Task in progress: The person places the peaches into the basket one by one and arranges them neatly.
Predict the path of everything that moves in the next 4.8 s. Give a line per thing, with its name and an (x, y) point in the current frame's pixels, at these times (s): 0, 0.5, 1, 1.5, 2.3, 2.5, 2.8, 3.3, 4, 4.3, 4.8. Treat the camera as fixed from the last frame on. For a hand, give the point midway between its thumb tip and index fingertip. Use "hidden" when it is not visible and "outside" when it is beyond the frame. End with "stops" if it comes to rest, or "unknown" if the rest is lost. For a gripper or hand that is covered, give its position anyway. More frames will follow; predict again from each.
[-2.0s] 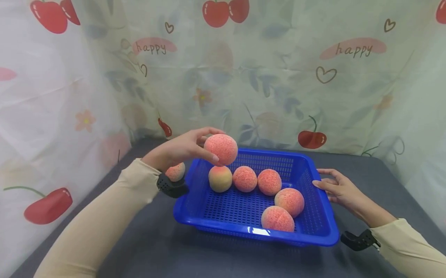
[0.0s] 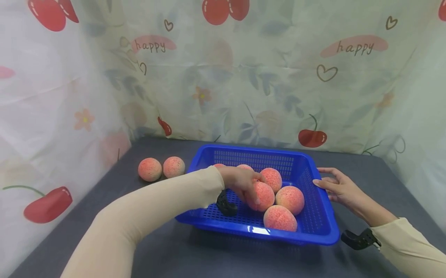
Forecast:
left hand: (261, 195) (260, 197) (260, 198) (262, 196) (256, 182) (254, 177) (245, 158) (210, 128) (159, 130) (150, 137) (148, 153)

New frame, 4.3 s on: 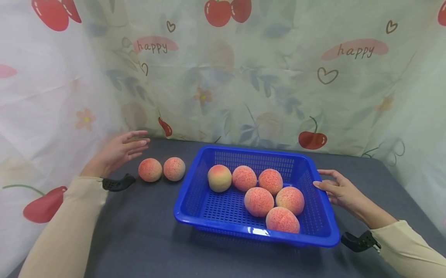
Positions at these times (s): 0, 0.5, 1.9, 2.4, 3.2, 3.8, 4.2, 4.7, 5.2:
pink and cream peach: (150, 170) (150, 170) (150, 170) (145, 167) (171, 137) (220, 165) (231, 188) (235, 200) (232, 206)
left hand: (151, 137) (149, 153) (153, 166) (149, 162) (173, 135) (221, 164) (232, 185) (235, 197) (232, 205)

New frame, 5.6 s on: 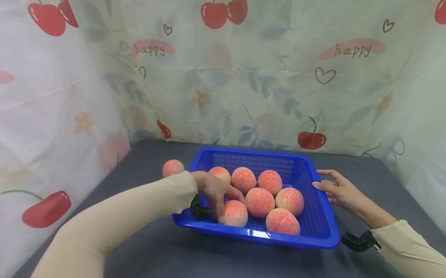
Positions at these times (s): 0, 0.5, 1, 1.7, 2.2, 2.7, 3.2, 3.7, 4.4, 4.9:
left hand: (233, 213) (238, 214) (242, 211) (245, 212) (246, 203) (232, 157) (191, 128) (170, 138) (174, 163) (178, 167)

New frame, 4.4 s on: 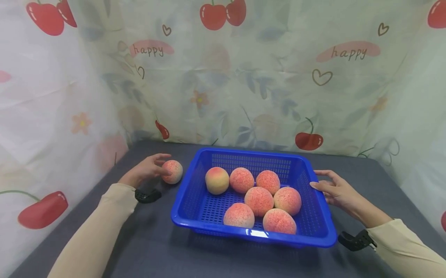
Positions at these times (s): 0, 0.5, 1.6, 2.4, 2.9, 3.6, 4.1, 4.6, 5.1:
pink and cream peach: (172, 171) (172, 171) (172, 165) (173, 144) (196, 151) (222, 182) (221, 196) (218, 202) (219, 202)
left hand: (173, 163) (177, 167) (176, 161) (176, 141) (198, 148) (222, 180) (222, 194) (220, 199) (221, 198)

